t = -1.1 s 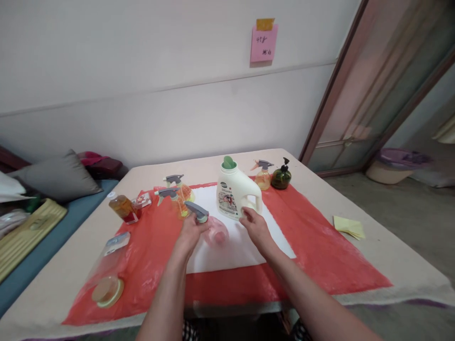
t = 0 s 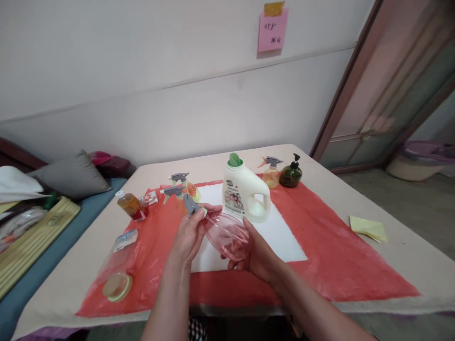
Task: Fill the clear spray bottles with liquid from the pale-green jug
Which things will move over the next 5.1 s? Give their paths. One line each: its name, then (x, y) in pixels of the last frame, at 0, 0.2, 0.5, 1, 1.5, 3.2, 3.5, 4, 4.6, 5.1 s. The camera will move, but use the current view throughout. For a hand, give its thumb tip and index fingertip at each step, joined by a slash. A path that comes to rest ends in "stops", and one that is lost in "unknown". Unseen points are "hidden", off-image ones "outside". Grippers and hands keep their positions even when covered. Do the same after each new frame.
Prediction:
clear pink spray bottle: (227, 236) (223, 231) (217, 225) (220, 225) (218, 224) (300, 197) (281, 186) (278, 190) stops
grey spray head with mint collar: (191, 205) (187, 201) (181, 202) (182, 204) (182, 204) (324, 169) (286, 169) (280, 167) stops
ribbed clear yellow spray bottle: (186, 205) (186, 205) (186, 205) (186, 205) (186, 205) (186, 205) (186, 205) (186, 205) (183, 204) (200, 206)
left hand: (204, 208)/(211, 207) (198, 204)/(205, 204) (191, 201)/(198, 203) (193, 201)/(199, 203) (193, 201)/(199, 203) (223, 209)/(223, 206) (221, 206)/(220, 203) (230, 215)/(231, 212) (195, 204)/(189, 196) (185, 195)/(184, 191)
right hand: (240, 218)/(221, 233) (241, 219)/(221, 228) (236, 222)/(221, 225) (236, 220)/(227, 222) (237, 220)/(227, 224) (294, 196)/(307, 186) (277, 191)/(282, 179) (290, 186)/(304, 178) (262, 205)/(270, 195) (236, 220)/(234, 219)

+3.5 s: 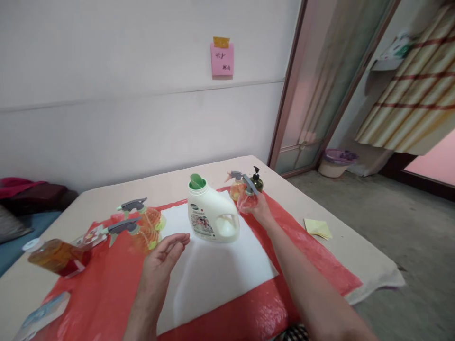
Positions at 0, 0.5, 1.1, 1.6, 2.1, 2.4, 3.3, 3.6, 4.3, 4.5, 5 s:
ribbed clear yellow spray bottle: (140, 241) (140, 241) (140, 242) (160, 244) (193, 302) (195, 301) (187, 290) (184, 281) (184, 278) (185, 282) (183, 288)
grey spray head with pale-yellow collar: (123, 227) (123, 227) (127, 230) (115, 232) (168, 243) (170, 242) (153, 244) (142, 244) (140, 244) (143, 244) (136, 243)
left hand: (182, 243)/(183, 236) (194, 253)/(196, 246) (155, 240)/(147, 229) (138, 234)/(137, 228) (174, 271)/(170, 270) (170, 254)/(180, 244) (162, 248)/(170, 243) (147, 247)/(159, 241) (143, 245)/(155, 240) (145, 247)/(158, 241) (134, 242)/(148, 239)
right hand: (243, 208)/(246, 194) (254, 201)/(265, 192) (230, 231)/(236, 217) (203, 255)/(202, 251) (196, 324)/(179, 266) (194, 319)/(180, 269) (191, 282)/(188, 249) (207, 247)/(184, 270) (207, 251)/(189, 257) (203, 256)/(182, 270) (189, 314)/(186, 260)

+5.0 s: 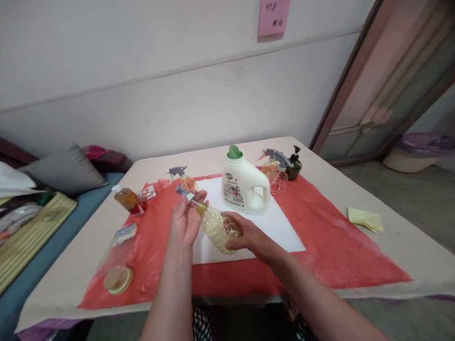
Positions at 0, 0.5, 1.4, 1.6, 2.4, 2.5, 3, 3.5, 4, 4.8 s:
pale-green detergent jug: (243, 183) (243, 183) (239, 183) (241, 182) (265, 197) (271, 198) (281, 199) stops
ribbed clear yellow spray bottle: (220, 231) (229, 216) (216, 219) stops
grey spray head with pale-yellow collar: (184, 193) (139, 200) (147, 198) (148, 198) (156, 202) stops
left hand: (184, 191)/(193, 192) (135, 198)/(147, 194) (148, 196)/(158, 194) (152, 197)/(160, 195) (162, 198)/(167, 199) stops
right hand: (224, 247)/(221, 214) (230, 233)/(231, 210) (241, 202)/(246, 196) (239, 190)/(248, 182) (248, 207)/(263, 174) (251, 210)/(264, 176) (252, 210)/(261, 181) (250, 212)/(257, 182) (249, 211)/(254, 181) (249, 210)/(251, 181)

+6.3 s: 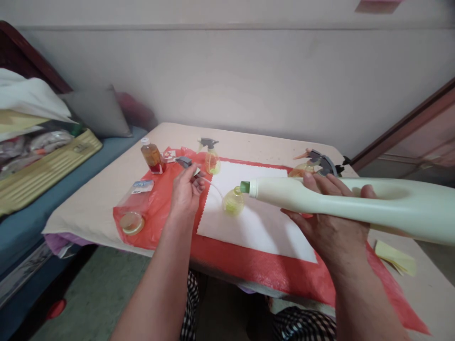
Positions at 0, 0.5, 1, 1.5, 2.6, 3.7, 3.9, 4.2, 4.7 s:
right hand: (285, 202)/(304, 173) (287, 201)/(306, 172) (289, 202)/(307, 171) (291, 202)/(311, 171) (295, 201)/(311, 171) (293, 202)/(307, 173) (291, 200)/(306, 174) stops

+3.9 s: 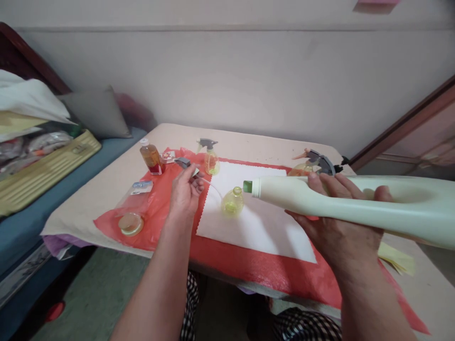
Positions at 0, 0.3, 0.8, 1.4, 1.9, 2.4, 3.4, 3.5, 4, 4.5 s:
pale-green detergent jug: (357, 203) (356, 202) (354, 201) (355, 201) (355, 202) (314, 187) (276, 173) stops
grey spray head with pale-yellow collar: (187, 166) (187, 166) (188, 167) (187, 166) (187, 166) (187, 166) (236, 181) (237, 181) (227, 171) (215, 167)
left hand: (195, 164)/(198, 166) (195, 164)/(198, 166) (196, 164)/(198, 167) (195, 164)/(198, 167) (195, 164)/(198, 167) (195, 164)/(198, 166) (245, 190)/(243, 184) (246, 192)/(244, 185) (239, 180)/(237, 178) (222, 166)/(225, 169)

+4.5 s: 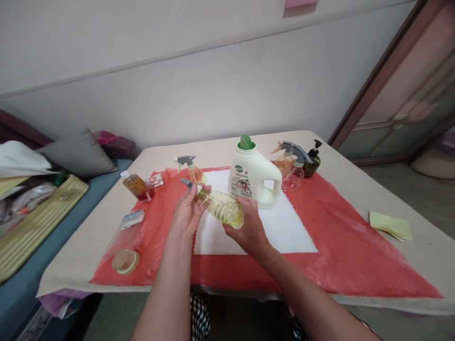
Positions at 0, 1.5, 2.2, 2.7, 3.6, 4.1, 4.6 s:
ribbed clear yellow spray bottle: (225, 209) (218, 209) (222, 207) (215, 212) (344, 180) (319, 174) (298, 177)
grey spray head with pale-yellow collar: (191, 186) (184, 185) (187, 183) (193, 181) (388, 153) (332, 154) (313, 154)
left hand: (196, 184)/(202, 185) (190, 182)/(197, 184) (196, 183)/(199, 184) (206, 186)/(204, 185) (241, 198)/(238, 195) (226, 194)/(225, 192) (155, 196)/(152, 196)
right hand: (229, 222)/(234, 198) (239, 203)/(223, 211) (233, 208)/(230, 202) (221, 219)/(224, 209) (326, 177)/(357, 172) (324, 173)/(337, 169) (207, 213)/(212, 194)

